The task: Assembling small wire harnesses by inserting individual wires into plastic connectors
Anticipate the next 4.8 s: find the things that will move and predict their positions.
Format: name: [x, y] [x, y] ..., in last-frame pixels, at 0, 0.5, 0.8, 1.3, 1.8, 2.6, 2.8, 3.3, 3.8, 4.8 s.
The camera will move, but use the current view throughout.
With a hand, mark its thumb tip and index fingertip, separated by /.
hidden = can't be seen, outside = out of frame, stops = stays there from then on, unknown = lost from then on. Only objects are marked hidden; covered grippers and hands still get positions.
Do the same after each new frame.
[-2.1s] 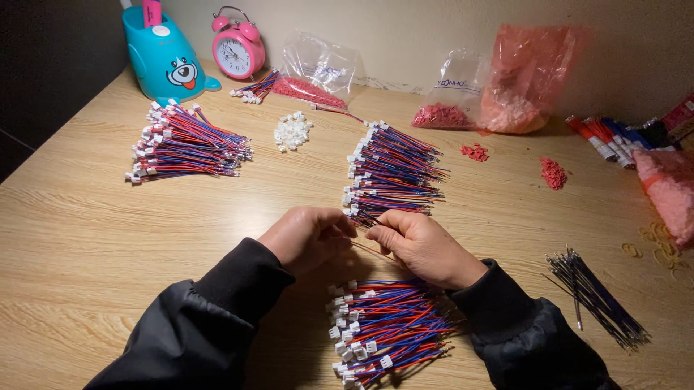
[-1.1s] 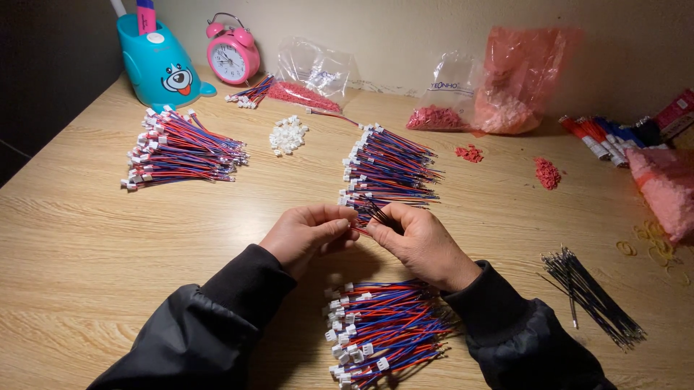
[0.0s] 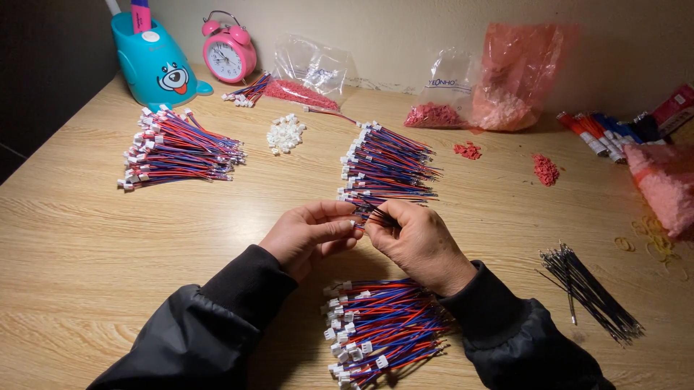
small bunch of black wires: [384, 220] [381, 219] [384, 221] [386, 220] [381, 223] [397, 185] [391, 193] [376, 206] [372, 218] [372, 230]
left hand: [353, 225]/[353, 209] [352, 225]/[352, 209] [352, 225]/[353, 208] [353, 229]/[353, 210] [357, 231]/[357, 211] [353, 292]/[359, 267] [353, 291]/[358, 282] [347, 262]/[359, 253] [327, 288]/[334, 268] [353, 240]/[353, 226]
right hand: [367, 229]/[371, 229] [371, 229]/[371, 229] [370, 227]/[369, 229] [370, 228]/[368, 229] [370, 231]/[369, 234] [391, 191]/[382, 197] [384, 199]/[385, 219] [370, 210]/[372, 230] [368, 225]/[370, 238] [362, 238]/[362, 244]

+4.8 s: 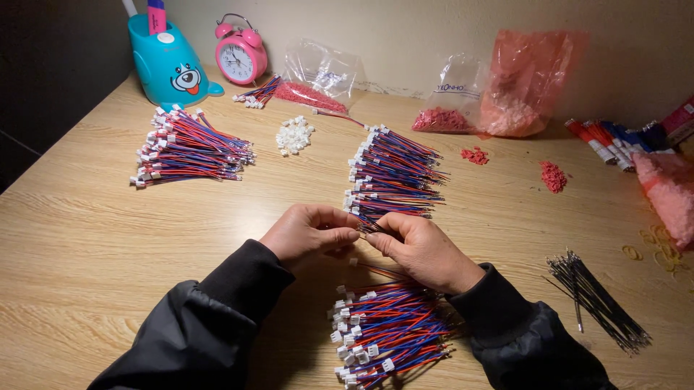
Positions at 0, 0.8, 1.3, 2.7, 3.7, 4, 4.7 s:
small bunch of black wires: [380, 229] [387, 225] [391, 222] [392, 222] [389, 223] [387, 223] [384, 214]
left hand: [360, 238]/[360, 224] [367, 236]/[365, 230] [363, 229]/[364, 223] [358, 227]/[360, 208] [366, 232]/[365, 211] [367, 233]/[366, 212] [357, 264]/[360, 251]
right hand: [369, 236]/[369, 242] [370, 230]/[369, 231] [371, 227]/[369, 225] [377, 231]/[379, 235] [376, 233]/[381, 236] [376, 231]/[376, 235] [380, 217]/[382, 233]

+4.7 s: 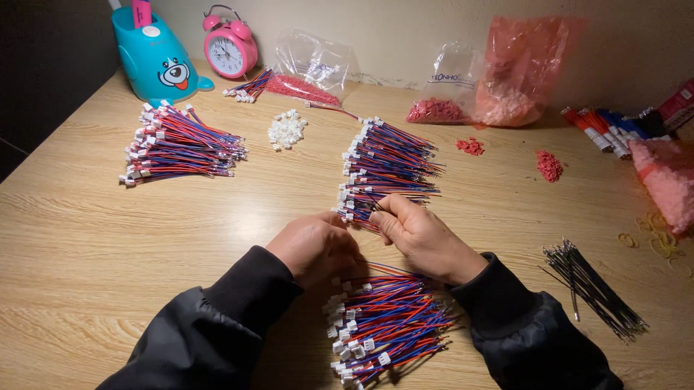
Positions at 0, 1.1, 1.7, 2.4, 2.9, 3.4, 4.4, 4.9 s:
small bunch of black wires: [378, 208] [385, 218] [390, 216] [386, 218] [385, 214] [404, 188] [374, 217] [373, 217]
red and blue wire harness with white connector: [380, 265] [369, 233] [366, 227] [368, 228] [368, 225] [379, 240] hidden hidden
left hand: [353, 259]/[356, 246] [360, 225]/[358, 219] [352, 221]/[359, 212] [358, 223]/[362, 213] [358, 219]/[363, 208] [346, 218]/[348, 207] [328, 236]/[332, 219] [338, 233]/[337, 226]
right hand: [375, 211]/[377, 227] [367, 222]/[366, 225] [372, 220]/[372, 223] [373, 224]/[374, 227] [370, 217]/[369, 223] [394, 189]/[388, 206] [370, 222]/[372, 235] [368, 226]/[367, 227]

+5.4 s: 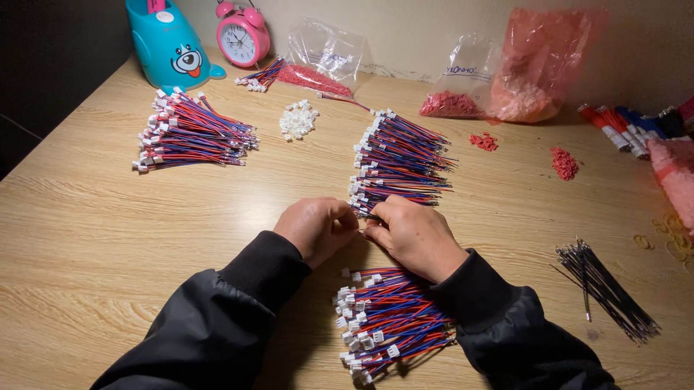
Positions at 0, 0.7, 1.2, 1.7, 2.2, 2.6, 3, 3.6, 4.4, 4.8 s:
small bunch of black wires: [374, 218] [384, 197] [385, 208] [385, 207] [386, 209] [381, 212] [385, 195] [374, 208] [377, 215] [381, 213]
red and blue wire harness with white connector: [365, 232] [371, 223] [369, 220] [369, 220] [370, 220] [370, 222] [382, 222] hidden hidden hidden
red and blue wire harness with white connector: hidden hidden hidden hidden hidden hidden hidden [380, 271] [370, 229] [372, 227]
left hand: [352, 235]/[349, 228] [351, 228]/[353, 217] [358, 215]/[359, 203] [356, 217]/[355, 200] [356, 218]/[356, 200] [362, 218]/[360, 202] [362, 211]/[360, 195] [347, 274]/[353, 262] [365, 226]/[363, 215] [361, 221]/[359, 213]
right hand: [369, 228]/[373, 224] [382, 203]/[378, 207] [376, 214]/[375, 215] [376, 216]/[377, 215] [374, 214]/[377, 215] [372, 216]/[373, 218] [382, 195]/[382, 200] [369, 212]/[367, 221] stops

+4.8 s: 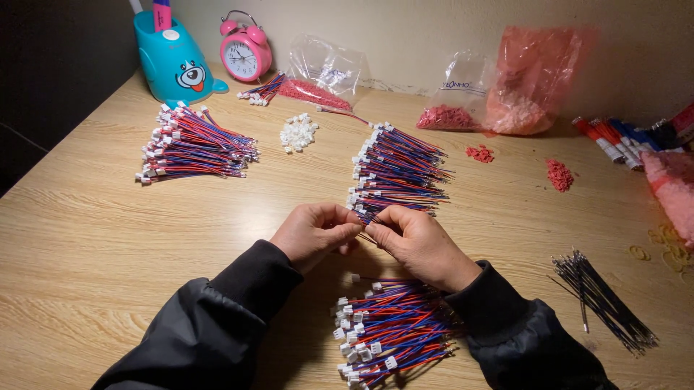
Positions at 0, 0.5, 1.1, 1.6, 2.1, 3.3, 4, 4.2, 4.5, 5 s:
small bunch of black wires: [380, 222] [388, 223] [389, 222] [398, 198] [390, 211] [387, 222] [380, 216] [422, 185] [403, 189] [387, 214]
red and blue wire harness with white connector: [371, 236] [369, 229] [371, 230] [388, 236] hidden hidden hidden hidden hidden hidden
red and blue wire harness with white connector: hidden hidden hidden hidden [396, 278] [373, 236] [373, 229] [385, 232] hidden hidden
left hand: [361, 230]/[359, 222] [359, 223]/[357, 210] [365, 226]/[361, 209] [359, 220]/[355, 202] [365, 283]/[370, 268] [361, 231]/[361, 224] [366, 228]/[363, 218] [348, 220]/[348, 206] [383, 289]/[389, 275] [386, 291]/[385, 279]
right hand: [369, 226]/[369, 232] [370, 228]/[373, 230] [373, 230]/[376, 233] [393, 202]/[388, 207] [378, 217]/[373, 220] [378, 230]/[376, 235] [374, 220]/[372, 230] [412, 183]/[403, 194] [401, 193]/[398, 201] [377, 216]/[379, 224]

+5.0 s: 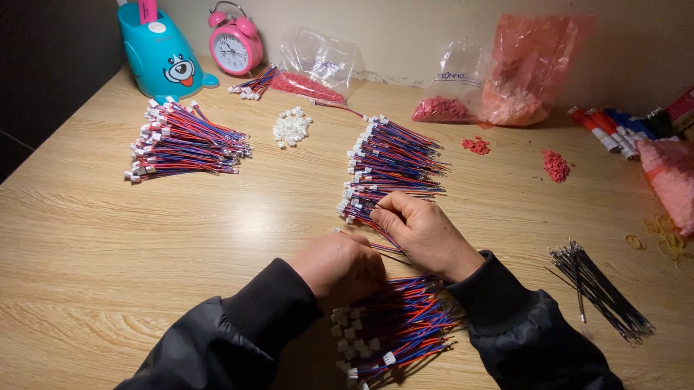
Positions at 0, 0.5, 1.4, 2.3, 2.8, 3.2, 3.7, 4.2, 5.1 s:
red and blue wire harness with white connector: [401, 280] [381, 235] [377, 234] [366, 226] [365, 226] [367, 227] [368, 228] [375, 244] hidden
left hand: [384, 286]/[382, 274] [358, 230]/[362, 220] [364, 221]/[361, 218] [353, 199]/[358, 218] [353, 198]/[357, 218] [355, 199]/[358, 217] [357, 202]/[359, 215] [364, 205]/[362, 216] [373, 284]/[373, 275]
right hand: [373, 210]/[375, 218] [375, 215]/[373, 221] [373, 221]/[370, 221] [373, 217]/[374, 225] [373, 214]/[372, 226] [374, 217]/[372, 229] [372, 217]/[370, 229] [372, 218]/[370, 231] [372, 228]/[378, 244]

